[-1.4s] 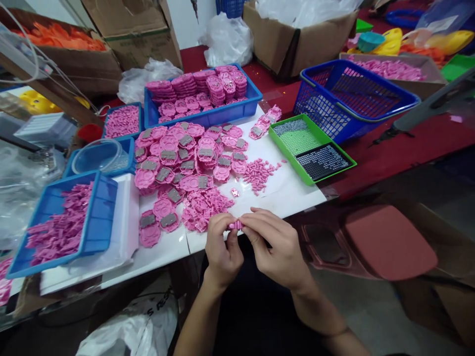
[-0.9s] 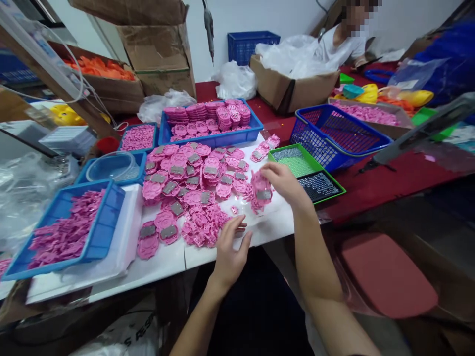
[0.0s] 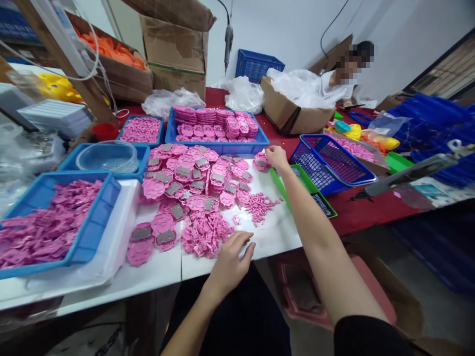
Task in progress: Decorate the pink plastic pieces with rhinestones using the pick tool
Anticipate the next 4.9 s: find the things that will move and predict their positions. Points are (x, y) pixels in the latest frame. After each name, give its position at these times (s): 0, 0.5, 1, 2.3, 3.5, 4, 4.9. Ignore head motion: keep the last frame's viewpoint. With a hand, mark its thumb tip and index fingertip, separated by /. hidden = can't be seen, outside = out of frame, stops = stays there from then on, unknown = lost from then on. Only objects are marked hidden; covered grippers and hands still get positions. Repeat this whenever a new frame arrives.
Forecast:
left hand: (253, 244)/(257, 237) (255, 245)/(258, 239) (270, 244)/(278, 245) (292, 216)/(288, 183) (278, 203)/(278, 202) (271, 210)/(272, 204) (274, 244)/(278, 232)
right hand: (266, 149)/(265, 153) (276, 185)/(272, 181) (278, 186)/(274, 180) (285, 180)/(284, 167) (281, 182)/(279, 175) (287, 191)/(282, 186) (261, 181)/(255, 174)

